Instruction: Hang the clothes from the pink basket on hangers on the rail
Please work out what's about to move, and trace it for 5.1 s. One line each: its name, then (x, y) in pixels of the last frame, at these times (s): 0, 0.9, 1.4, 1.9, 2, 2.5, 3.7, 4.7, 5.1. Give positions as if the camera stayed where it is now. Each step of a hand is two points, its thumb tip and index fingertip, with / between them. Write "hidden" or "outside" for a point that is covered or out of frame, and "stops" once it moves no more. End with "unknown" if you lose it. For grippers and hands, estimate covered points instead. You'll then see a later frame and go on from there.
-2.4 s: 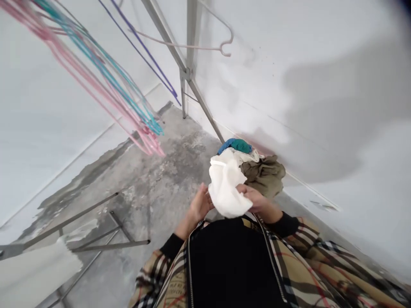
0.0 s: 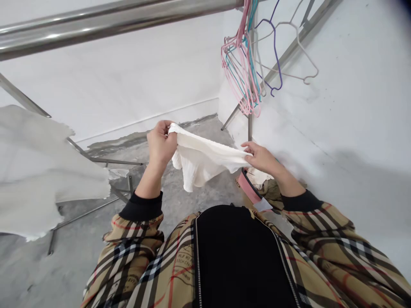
white ribbed top: (202, 159) (223, 164) (208, 175) (182, 189) (184, 190) (198, 184) (197, 189) (195, 188) (186, 179)
pink hanger: hidden hidden hidden (233, 66) (229, 66) (234, 60) (235, 56) (227, 66) (221, 169)
left hand: (172, 131)/(175, 127) (188, 152)/(187, 156) (181, 155)/(184, 154) (176, 164)/(179, 162) (175, 165)/(179, 164) (180, 164)/(185, 163) (182, 167)/(185, 165) (180, 164)/(182, 162) (176, 157)/(177, 156)
right hand: (246, 157)/(240, 147) (251, 139)/(246, 132) (246, 137)/(243, 139) (248, 88)/(248, 84) (249, 87)/(250, 83) (272, 80)/(270, 79) (273, 80)/(274, 76) (255, 99)/(249, 102) (240, 173)/(237, 170)

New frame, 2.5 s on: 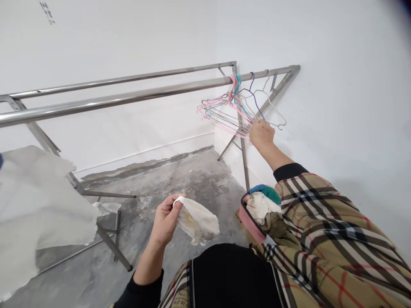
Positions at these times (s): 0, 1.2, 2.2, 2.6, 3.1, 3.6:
white ribbed top: (197, 221) (197, 226) (195, 225) (186, 215) (182, 216) (195, 208)
pink hanger: (226, 113) (226, 110) (221, 120) (220, 203) (229, 217) (213, 211)
left hand: (182, 200)/(185, 198) (183, 203)/(185, 200) (181, 199)/(183, 196) (178, 192)/(178, 191) (176, 192)/(174, 189) (215, 219)/(221, 209)
right hand: (256, 128)/(255, 126) (257, 127)/(258, 123) (244, 143)/(240, 144) (238, 208)/(235, 205) (241, 214)/(236, 220) (218, 204)/(222, 215)

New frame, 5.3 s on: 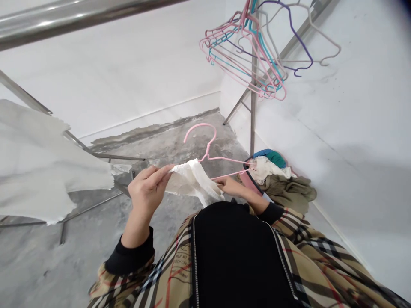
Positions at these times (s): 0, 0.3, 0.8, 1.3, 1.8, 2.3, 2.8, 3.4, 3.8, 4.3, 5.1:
white ribbed top: (195, 181) (193, 180) (199, 174) (206, 178) (214, 171) (212, 167) (215, 167) (224, 166) (213, 162) (188, 147) hidden
pink hanger: (207, 167) (194, 167) (198, 162) (198, 167) (200, 151) (210, 153) (201, 149) (217, 143) (200, 139) (132, 105) hidden
left hand: (169, 172)/(172, 166) (158, 176)/(160, 171) (166, 176)/(167, 172) (173, 174)/(175, 173) (168, 160)/(161, 149) (178, 155)/(182, 151) (170, 153)/(175, 149) (167, 153)/(165, 146) (154, 146)/(156, 143) (161, 169)/(148, 159) (137, 209)/(135, 203)
right hand: (217, 184)/(212, 181) (232, 167)/(230, 165) (237, 156)/(233, 154) (232, 161)/(230, 163) (237, 152)/(234, 155) (241, 146)/(233, 145) (242, 149)/(237, 148) (252, 146)/(251, 150) (253, 153)/(252, 157) (195, 129)/(189, 130) unknown

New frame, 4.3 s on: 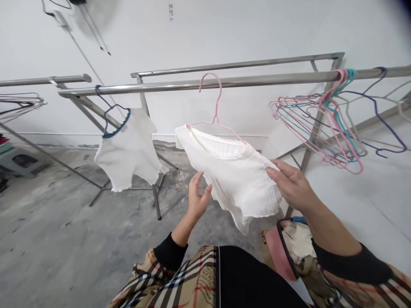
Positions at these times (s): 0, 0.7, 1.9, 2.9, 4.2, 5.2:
white ribbed top: (232, 175) hidden (154, 148) stops
pink hanger: (216, 133) hidden hidden hidden (142, 115) (142, 115)
white lace top: (327, 243) (327, 243) (327, 243) (327, 231) (300, 197) (269, 213)
left hand: (210, 185)/(204, 172) (175, 209)/(174, 202) (259, 217)/(256, 212) (280, 224)/(277, 221) (311, 180)/(298, 173) (227, 174)/(226, 172)

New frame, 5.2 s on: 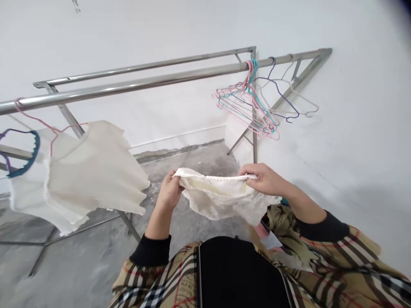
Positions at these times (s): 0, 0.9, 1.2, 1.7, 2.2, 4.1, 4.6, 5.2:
white lace top: (225, 195) (188, 210) (197, 211) (202, 206) (200, 198) (211, 201) (212, 206) (215, 204)
pink hanger: hidden (236, 100) (238, 105) (240, 109) (240, 203) (222, 187) (228, 195) (210, 194)
left hand: (184, 173)/(184, 172) (183, 195)/(180, 195) (187, 193)/(184, 193) (190, 187)/(186, 191) (192, 177)/(190, 179) (191, 189)/(193, 185) (193, 196)/(198, 191) (183, 203)/(181, 201)
right hand: (249, 180)/(239, 181) (263, 120)/(260, 121) (259, 115)/(254, 119) (264, 147)/(257, 145) (251, 206)/(245, 209) (239, 202)/(233, 190) (232, 198)/(231, 193) (248, 194)/(246, 184)

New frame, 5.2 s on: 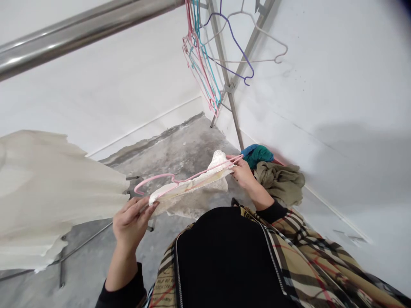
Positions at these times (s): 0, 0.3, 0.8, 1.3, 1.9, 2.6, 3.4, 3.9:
white lace top: (193, 190) (190, 194) (188, 192) (192, 192) (199, 189) (190, 188) (211, 190) (197, 193)
pink hanger: (186, 181) (180, 185) (174, 182) (173, 183) (174, 190) (167, 184) (188, 178) (166, 180)
left hand: (154, 202)/(151, 201) (146, 203)/(144, 204) (141, 199)/(139, 199) (154, 195)/(155, 190) (163, 196)/(164, 197) (162, 190)/(166, 188) (156, 188)/(154, 182) (132, 192)/(129, 188)
right hand: (227, 168)/(224, 158) (224, 170)/(219, 163) (225, 172)/(221, 159) (232, 175)/(219, 164) (231, 169)/(221, 161) (213, 172)/(213, 171) (226, 171)/(225, 175) (216, 176)/(210, 178)

